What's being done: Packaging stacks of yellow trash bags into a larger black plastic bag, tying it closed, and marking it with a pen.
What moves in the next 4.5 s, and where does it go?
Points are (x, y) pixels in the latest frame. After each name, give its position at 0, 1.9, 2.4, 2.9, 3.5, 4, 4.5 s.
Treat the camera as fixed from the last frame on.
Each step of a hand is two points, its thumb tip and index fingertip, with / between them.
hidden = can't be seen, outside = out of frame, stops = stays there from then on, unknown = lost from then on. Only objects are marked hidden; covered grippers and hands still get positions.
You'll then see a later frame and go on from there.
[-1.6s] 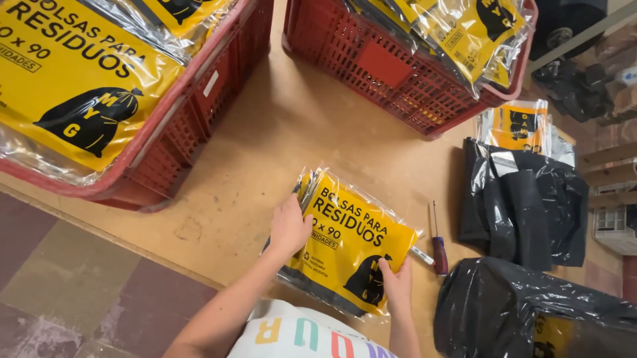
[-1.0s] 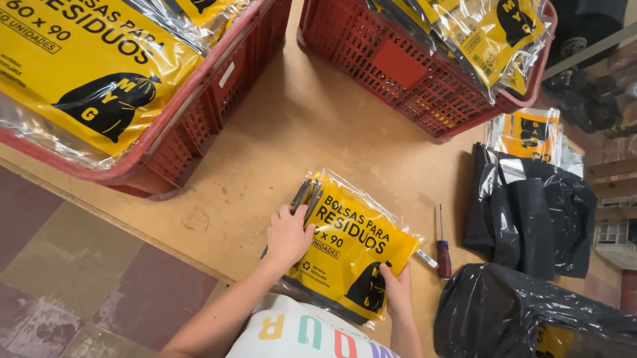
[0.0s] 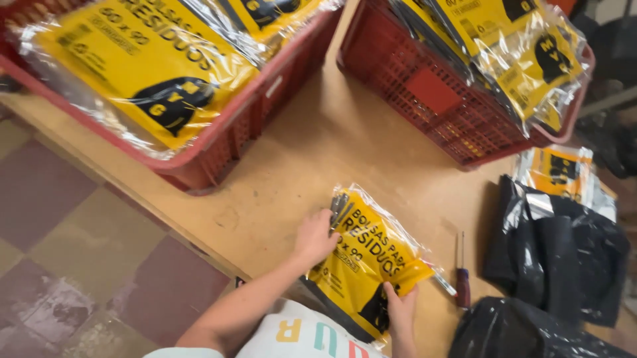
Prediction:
stack of yellow trash bag packs: (366, 264) hidden hidden (367, 213) (350, 311) (350, 311) (383, 278)
bunch of yellow trash bag packs: (144, 65) (184, 80) (182, 77) (183, 57) (378, 173) (389, 280) (375, 268)
left hand: (336, 234)/(333, 224) (152, 16)/(151, 20) (141, 26)/(138, 19) outside/(135, 8) (335, 169)/(299, 166) (336, 242)/(341, 237) (340, 230)/(322, 220)

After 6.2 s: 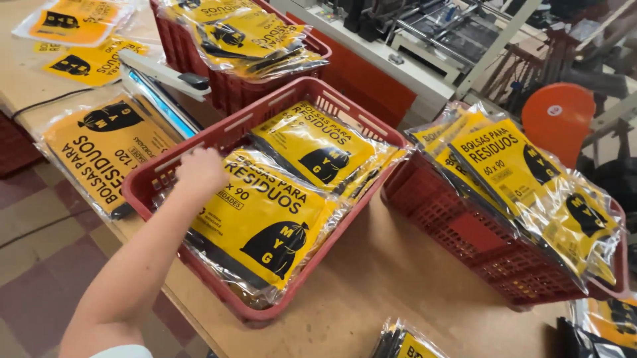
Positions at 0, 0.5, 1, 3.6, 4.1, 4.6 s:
small stack of yellow trash bag packs: hidden hidden hidden (260, 210) (333, 202) outside
left hand: (236, 180)/(215, 162) (233, 197)/(214, 186) (238, 191)/(228, 179) (243, 182)/(217, 161) (302, 221)/(319, 227) outside
right hand: (481, 302)/(485, 304) (451, 338)/(451, 332) unknown

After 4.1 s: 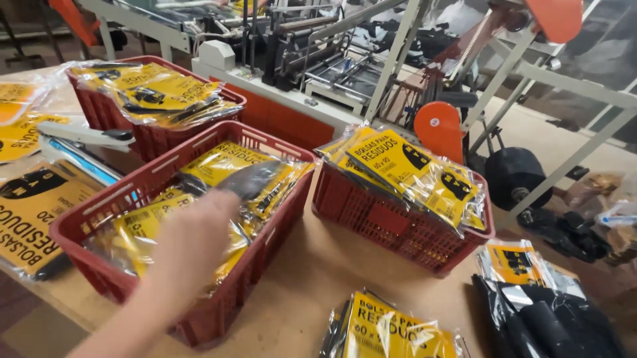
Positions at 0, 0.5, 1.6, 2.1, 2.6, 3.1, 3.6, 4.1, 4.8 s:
small stack of yellow trash bag packs: (234, 199) outside (408, 317) (407, 315) (447, 311) (411, 314) (418, 317) (415, 319) (379, 283)
left hand: (211, 219)/(226, 219) outside (371, 296)/(365, 304) (376, 295)/(372, 303) (417, 302)/(418, 300) (382, 286)/(363, 280) (386, 293)/(374, 285) (385, 293)/(376, 288) (351, 266)/(345, 266)

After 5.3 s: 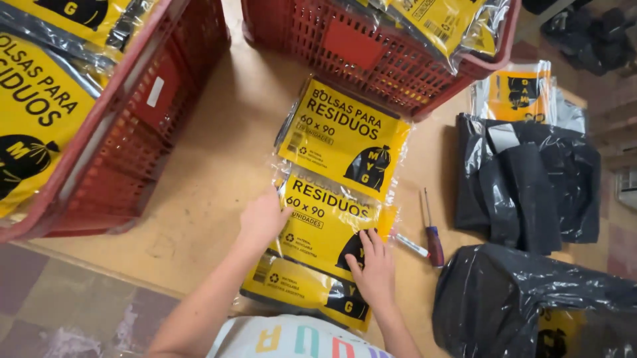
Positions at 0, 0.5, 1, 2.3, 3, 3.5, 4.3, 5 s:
stack of yellow trash bag packs: (323, 239) (320, 257) (322, 256) (316, 242) (316, 245) (316, 249) stops
left hand: (292, 209)/(281, 205) (280, 264)/(273, 265) (282, 250)/(276, 243) (318, 115)/(293, 102) (271, 229)/(257, 228) (274, 242)/(267, 237) (287, 240)/(284, 226) (284, 235)/(277, 219)
right hand: (349, 254)/(362, 232) (360, 267)/(365, 258) (351, 277)/(362, 259) (362, 134)/(396, 140) (356, 270)/(374, 261) (352, 270)/(361, 260) (350, 273)/(356, 262) (348, 275)/(365, 268)

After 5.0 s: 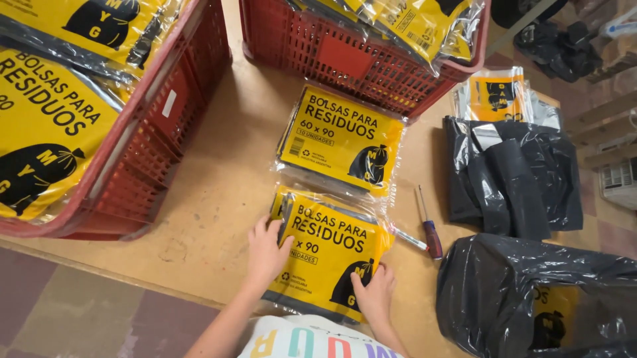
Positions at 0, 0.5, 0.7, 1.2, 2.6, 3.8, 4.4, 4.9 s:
left hand: (291, 236)/(283, 223) (274, 262)/(269, 253) (280, 267)/(283, 242) (286, 269)/(290, 244) (282, 259)/(278, 256) (286, 258)/(286, 249) (288, 178)/(279, 171) (311, 127)/(308, 121)
right hand: (354, 273)/(370, 265) (341, 272)/(337, 267) (342, 269)/(339, 262) (343, 268)/(342, 263) (344, 272)/(345, 268) (344, 270)/(343, 271) (364, 217)/(386, 200) (360, 168)/(383, 161)

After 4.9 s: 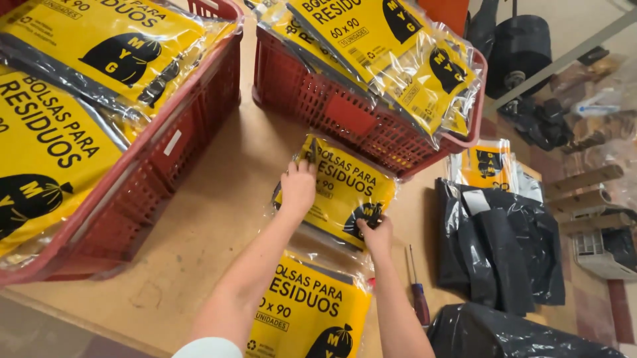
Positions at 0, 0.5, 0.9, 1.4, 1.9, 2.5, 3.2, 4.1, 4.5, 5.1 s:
stack of yellow trash bag packs: (309, 310) (309, 310) (309, 310) (309, 310) (309, 310) (309, 310) (309, 310) (316, 309) (302, 316) (281, 308)
left hand: (311, 176)/(309, 170) (312, 174)/(303, 161) (309, 178)/(306, 170) (310, 167)/(311, 168) (313, 163)/(313, 163) (297, 161)/(294, 158) (308, 183)/(301, 172) (306, 305)/(283, 279) (277, 308)/(244, 284) (279, 312)/(268, 298)
right hand: (355, 221)/(377, 216) (356, 220)/(371, 217) (355, 221)/(370, 219) (358, 219)/(373, 219) (359, 218)/(374, 220) (358, 217)/(373, 219) (357, 209)/(381, 211) (358, 329)/(370, 310) (341, 339)/(357, 325) (334, 332)/(337, 316)

